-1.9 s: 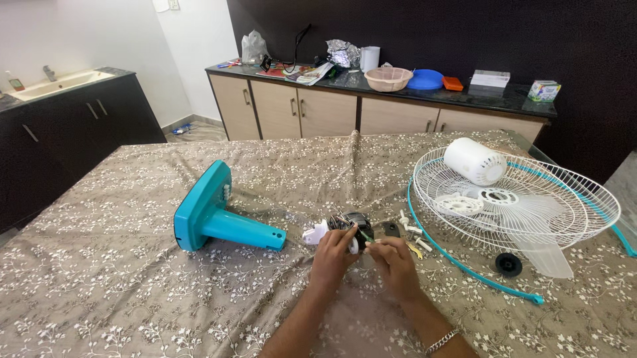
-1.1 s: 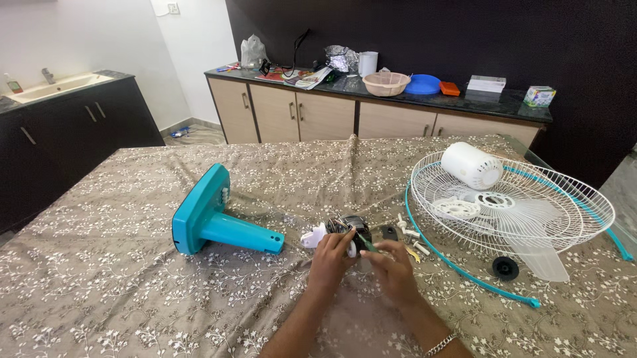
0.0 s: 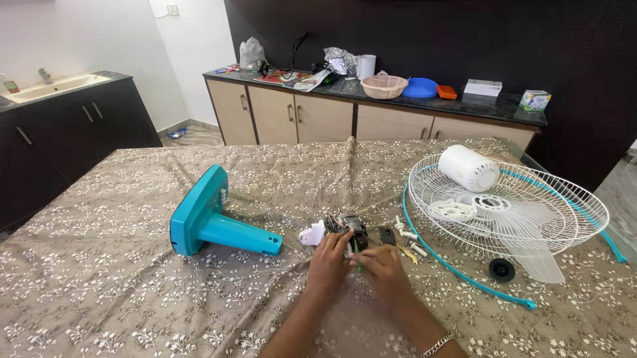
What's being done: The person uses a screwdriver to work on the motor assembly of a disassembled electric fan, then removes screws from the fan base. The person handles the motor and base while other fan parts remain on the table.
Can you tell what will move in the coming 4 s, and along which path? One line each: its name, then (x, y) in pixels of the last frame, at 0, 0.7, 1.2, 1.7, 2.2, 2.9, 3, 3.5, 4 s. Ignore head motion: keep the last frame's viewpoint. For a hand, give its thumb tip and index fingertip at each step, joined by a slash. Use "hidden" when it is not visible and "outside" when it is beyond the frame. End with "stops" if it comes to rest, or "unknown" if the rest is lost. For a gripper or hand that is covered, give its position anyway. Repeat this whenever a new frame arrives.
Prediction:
right hand: (357, 270)/(353, 257) (361, 266)/(363, 256) (361, 262)/(364, 253) (360, 262)/(368, 255) (365, 259)/(365, 251) (360, 266)/(356, 258) (360, 266)/(353, 257) (366, 262)/(360, 251) (363, 255)/(368, 243)

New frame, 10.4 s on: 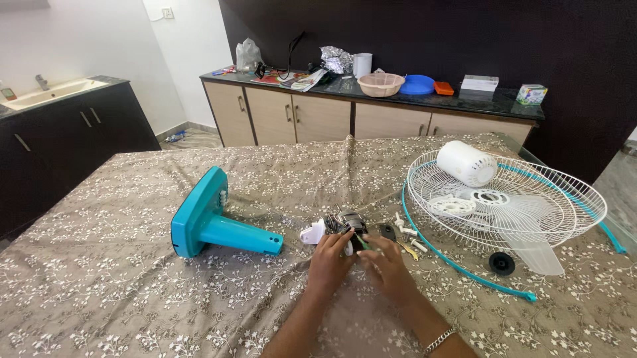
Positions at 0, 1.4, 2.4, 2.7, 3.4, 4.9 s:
green-handled screwdriver: (365, 246) (366, 245) (373, 250) (373, 250) (374, 250) (376, 233)
left hand: (355, 257)/(350, 230) (355, 257)/(350, 230) (359, 261)/(350, 234) (364, 255)/(350, 233) (354, 246)/(349, 236) (361, 249)/(363, 240)
right hand: (365, 262)/(363, 254) (363, 262)/(360, 251) (368, 254)/(369, 246) (368, 254)/(369, 245) (368, 253)/(369, 244) (367, 240)/(368, 241)

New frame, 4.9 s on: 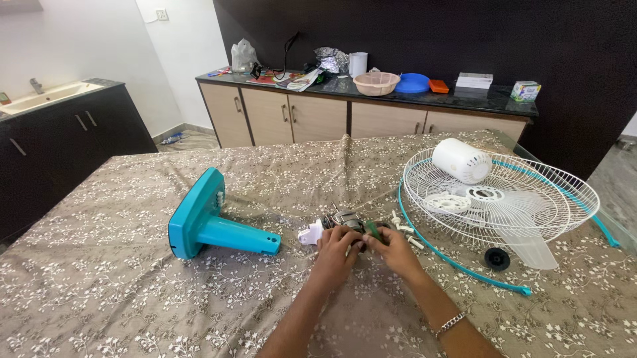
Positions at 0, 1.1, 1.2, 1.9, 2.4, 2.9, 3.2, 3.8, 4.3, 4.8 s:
green-handled screwdriver: (373, 231) (402, 230) (387, 234) (363, 245) (361, 247) (359, 245) (363, 247) (374, 240) (365, 245) (361, 247)
left hand: (358, 246)/(360, 237) (351, 264)/(342, 237) (354, 264)/(346, 238) (311, 240)/(296, 215) (317, 235)/(308, 232) (310, 235)/(306, 226) (314, 232)/(311, 224) (317, 231)/(313, 223) (260, 236)/(236, 244) (259, 227)/(229, 232)
right hand: (364, 237)/(365, 239) (396, 239)/(403, 235) (377, 240)/(384, 239) (355, 251)/(356, 245) (350, 256)/(359, 241) (356, 252)/(361, 239) (361, 250)/(365, 238) (367, 242)/(374, 235) (359, 248)/(369, 241) (357, 252)/(358, 240)

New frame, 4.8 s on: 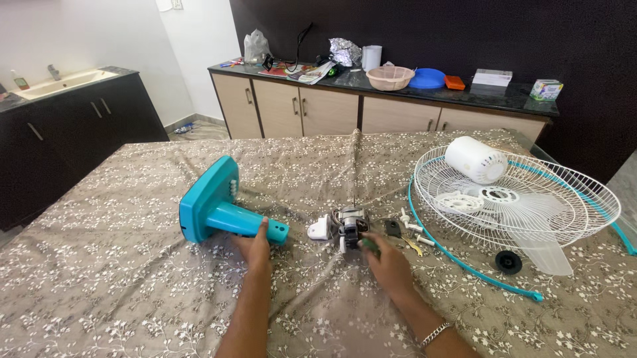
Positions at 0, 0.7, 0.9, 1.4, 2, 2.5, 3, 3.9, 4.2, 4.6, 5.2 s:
green-handled screwdriver: (368, 245) (382, 244) (392, 232) (420, 232) (420, 231) (406, 232) (395, 232) (410, 241) (408, 233) (373, 244) (359, 264)
fan motor assembly with white bracket: (341, 227) (341, 227) (341, 227) (346, 224) (345, 219) (255, 215) (227, 238) stops
turquoise fan base: (220, 208) (321, 180) (342, 180) (390, 166) (384, 168) (344, 186) (314, 232) (335, 203) (356, 207) (355, 208) (348, 196)
left hand: (265, 220)/(235, 225) (353, 229)/(325, 208) (370, 233)/(341, 205) (383, 233)/(352, 204) (368, 233)/(350, 209) (282, 215)/(261, 198) (260, 212)/(227, 194) (299, 201)/(297, 197) (326, 213)/(318, 207) (337, 227)/(319, 223) (339, 229)/(325, 218)
right hand: (364, 250)/(365, 238) (365, 247)/(371, 226) (380, 236)/(384, 226) (411, 227)/(406, 227) (409, 226)/(404, 227) (394, 231)/(390, 230) (389, 236)/(383, 242) (416, 231)/(406, 233) (404, 226)/(395, 237) (369, 247)/(367, 239) (355, 268)/(355, 260)

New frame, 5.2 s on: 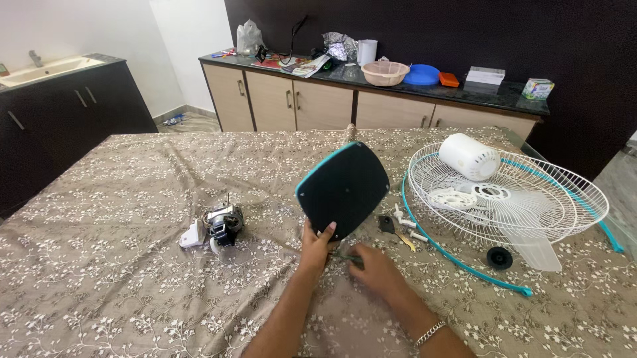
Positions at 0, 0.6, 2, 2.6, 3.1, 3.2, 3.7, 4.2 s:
green-handled screwdriver: (352, 260) (351, 243) (350, 255) stops
turquoise fan base: (342, 192) (325, 189) (330, 195) (335, 194) (338, 196) (338, 197) (336, 195) (346, 195)
left hand: (333, 224)/(319, 213) (315, 219)/(305, 210) (331, 232)/(307, 215) (333, 232)/(311, 213) (335, 231)/(315, 212) (335, 231)/(314, 215) (334, 231)/(315, 217) (340, 236)/(316, 211)
right hand: (349, 263)/(349, 255) (356, 248)/(345, 252) (355, 252)/(344, 258) (348, 253)/(349, 259) (348, 257)/(352, 254) stops

